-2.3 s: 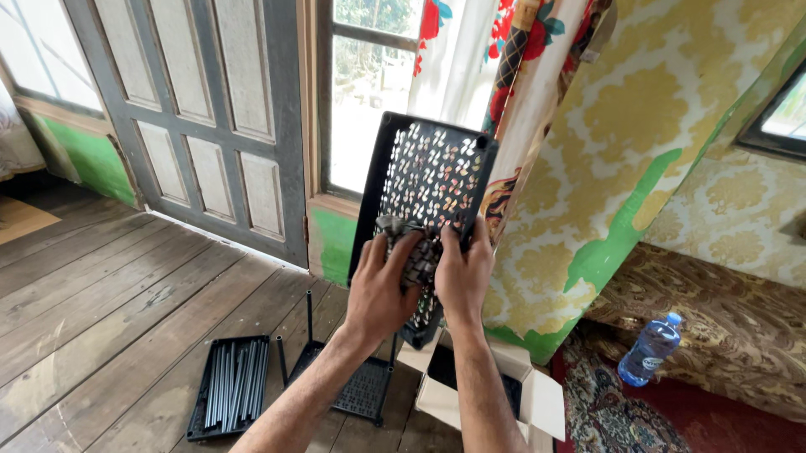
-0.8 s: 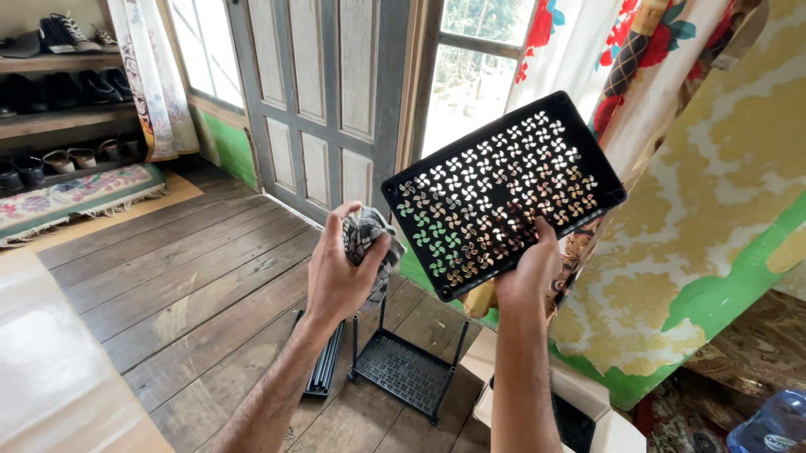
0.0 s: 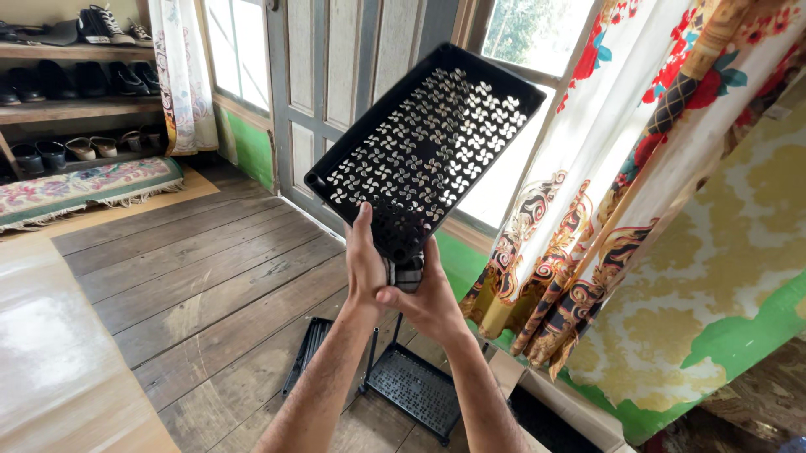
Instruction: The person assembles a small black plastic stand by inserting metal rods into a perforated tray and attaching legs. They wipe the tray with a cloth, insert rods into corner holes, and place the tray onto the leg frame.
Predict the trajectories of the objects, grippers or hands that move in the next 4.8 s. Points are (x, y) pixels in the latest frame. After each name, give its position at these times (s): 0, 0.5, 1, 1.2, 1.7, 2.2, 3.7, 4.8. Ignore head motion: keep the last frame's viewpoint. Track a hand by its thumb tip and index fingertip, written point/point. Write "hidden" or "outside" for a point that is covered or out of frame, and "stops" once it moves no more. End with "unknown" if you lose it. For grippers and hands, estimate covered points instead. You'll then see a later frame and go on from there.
black perforated plastic tray: (424, 148) (381, 125) (415, 157) (440, 175) (445, 227) (429, 256) (406, 307) (399, 268)
checkered cloth: (404, 268) (407, 257) (435, 256) (464, 259) (548, 263) (557, 236) (453, 249) (457, 277)
left hand: (363, 210)/(373, 205) (334, 215)/(338, 212) (367, 225)/(369, 221) (381, 233)/(375, 227) (377, 256)/(377, 245) (350, 252)/(353, 249) (357, 258)/(353, 264) (360, 254)/(355, 240)
right hand: (375, 297)/(414, 227) (410, 267)/(418, 232) (415, 260)/(449, 244) (443, 250)/(467, 239) (528, 249)/(565, 257) (531, 234)/(554, 212) (451, 267)/(457, 235) (453, 286)/(454, 260)

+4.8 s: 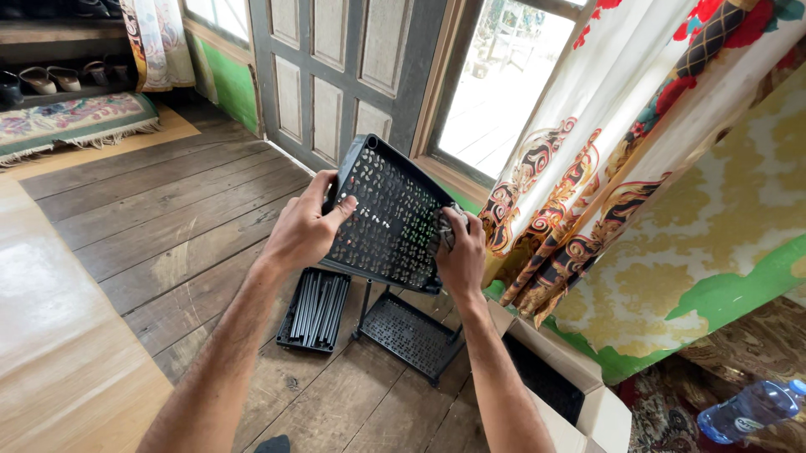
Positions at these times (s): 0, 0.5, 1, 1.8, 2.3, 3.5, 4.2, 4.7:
black perforated plastic tray: (393, 216) (428, 230) (390, 209) (331, 186) (341, 222) (319, 229) (303, 206) (340, 218)
checkered cloth: (451, 226) (390, 221) (345, 238) (440, 243) (398, 336) (365, 396) stops
left hand: (351, 199)/(345, 185) (374, 199)/(372, 199) (309, 175)/(322, 184) (240, 173)/(262, 177) (267, 207)/(281, 216) (237, 227)/(262, 231) (207, 207)/(236, 210) (233, 206)/(259, 205)
right hand: (445, 236)/(448, 209) (374, 234)/(388, 198) (352, 278)/(335, 248) (448, 259)/(441, 234) (399, 339)/(393, 316) (331, 359)/(331, 327) (303, 307)/(299, 272) (351, 274)/(344, 258)

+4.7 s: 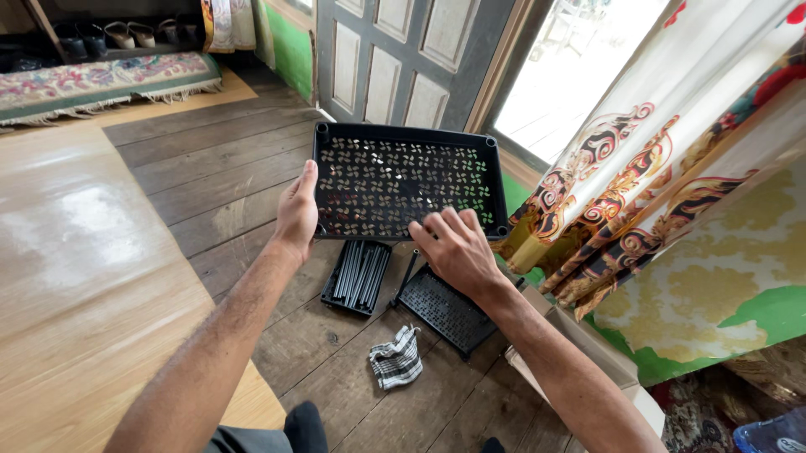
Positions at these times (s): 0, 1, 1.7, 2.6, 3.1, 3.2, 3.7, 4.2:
black perforated plastic tray: (408, 184) (519, 227) (490, 265) (484, 269) (482, 273) stops
left hand: (309, 164)/(328, 166) (435, 217)/(437, 221) (424, 258)/(423, 260) (426, 262)/(423, 262) (424, 261)/(425, 271) (425, 263)/(428, 276) (427, 264)/(433, 280) (429, 265)/(431, 283)
right hand: (415, 240)/(410, 224) (504, 271)/(503, 259) (473, 294)/(471, 284) (467, 297)/(466, 287) (465, 298)/(466, 288) (465, 300)/(466, 288) stops

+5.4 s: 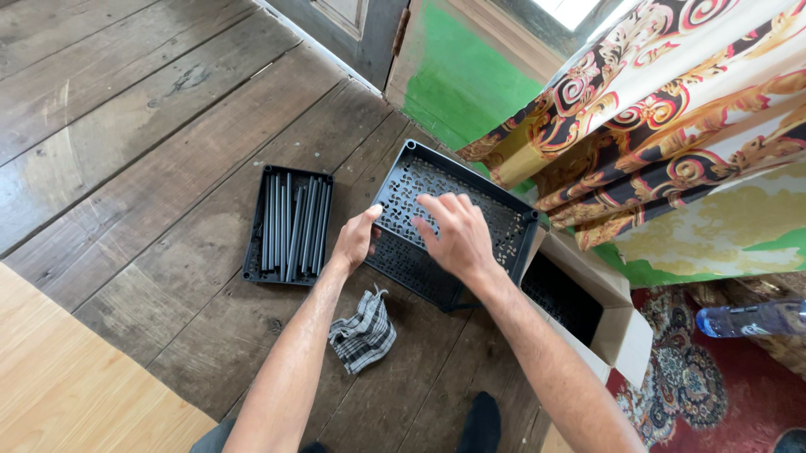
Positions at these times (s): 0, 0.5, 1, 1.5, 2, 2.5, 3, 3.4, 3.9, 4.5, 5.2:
black perforated plastic tray: (456, 214) (443, 221) (436, 231) (435, 229) (433, 235) (432, 238) (434, 238) (438, 233) (444, 231) (451, 208) (448, 190)
black stand base with upright rods: (413, 269) (413, 269) hidden hidden hidden hidden hidden hidden hidden (419, 252) (420, 253)
left hand: (375, 207)/(382, 228) (376, 163)/(368, 164) (396, 156)/(397, 148) (396, 154)/(395, 147) (393, 165)/(394, 156) (394, 166)/(386, 168) (394, 165)/(386, 164) (385, 190)/(373, 193) (403, 180)/(389, 183) (419, 150)/(401, 148) (478, 188)/(489, 154)
right hand: (416, 221)/(421, 201) (434, 139)/(424, 138) (408, 159)/(393, 150) (400, 165)/(387, 160) (399, 168)/(387, 164) (383, 146)/(388, 167) (381, 141)/(383, 159) (385, 142)/(394, 160) (413, 143)/(423, 159) (473, 195)/(482, 177) (476, 180)/(488, 165)

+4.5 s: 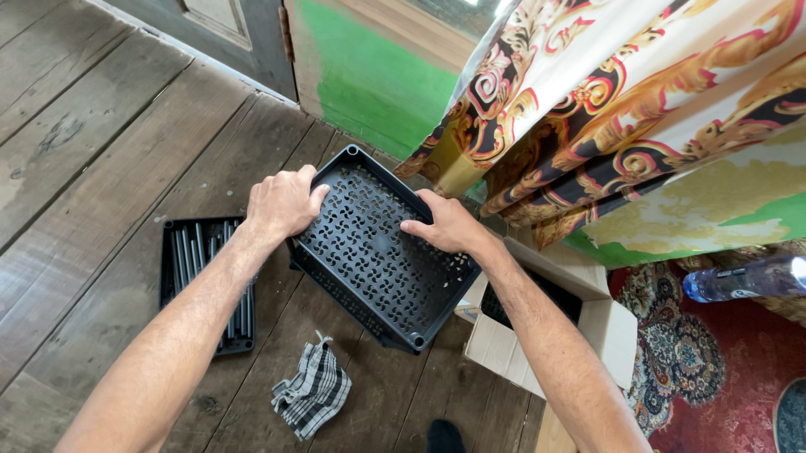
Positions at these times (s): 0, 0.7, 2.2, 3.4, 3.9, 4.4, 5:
black perforated plastic tray: (382, 245) (377, 221) (369, 199) (368, 196) (371, 196) (369, 196) (360, 202)
black stand base with upright rods: (353, 306) (357, 302) hidden hidden (406, 288) (386, 289) (346, 305)
left hand: (328, 187)/(308, 186) (402, 225)/(405, 184) (417, 275)/(454, 239) (413, 272)/(438, 242) (397, 274)/(421, 235) (393, 254)/(385, 233) (327, 297)/(319, 273)
right hand: (404, 227)/(414, 199) (406, 205)/(419, 183) (446, 235)/(432, 226) (421, 274)/(413, 259) (424, 251)/(413, 258) (427, 254)/(417, 254) (345, 301)/(345, 277)

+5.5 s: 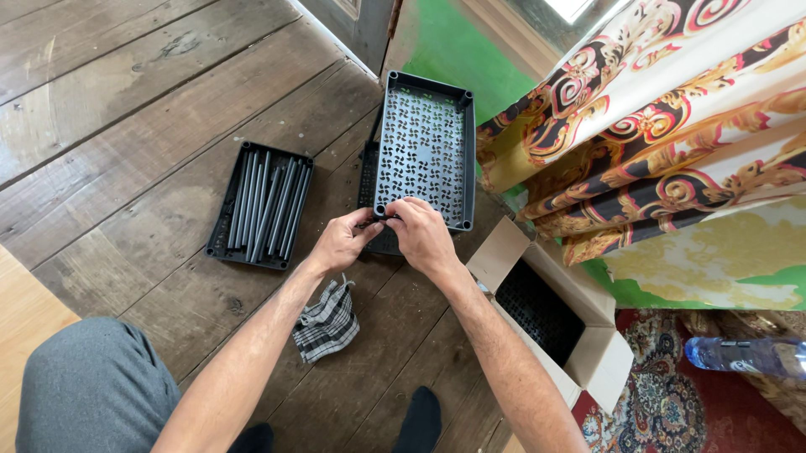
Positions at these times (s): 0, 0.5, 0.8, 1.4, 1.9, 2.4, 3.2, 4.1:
black perforated plastic tray: (424, 152) (423, 154) (424, 155) (423, 153) (422, 152) (424, 153) (427, 151) (396, 183)
black stand base with upright rods: (373, 182) (368, 182) (368, 182) (367, 178) (367, 175) (404, 236) (408, 234) (374, 240)
left hand: (380, 227)/(382, 216) (381, 226)/(384, 217) (380, 229)/(383, 221) (387, 208)/(385, 233) (382, 211)/(395, 222) (385, 208)/(381, 230) (386, 204)/(395, 216) (401, 198)/(409, 156)
right hand: (389, 220)/(391, 212) (389, 223)/(390, 214) (391, 225)/(391, 217) (393, 223)/(392, 212) (390, 226)/(388, 216) (461, 180)/(457, 209) (460, 186)/(451, 215) (417, 209)/(441, 175)

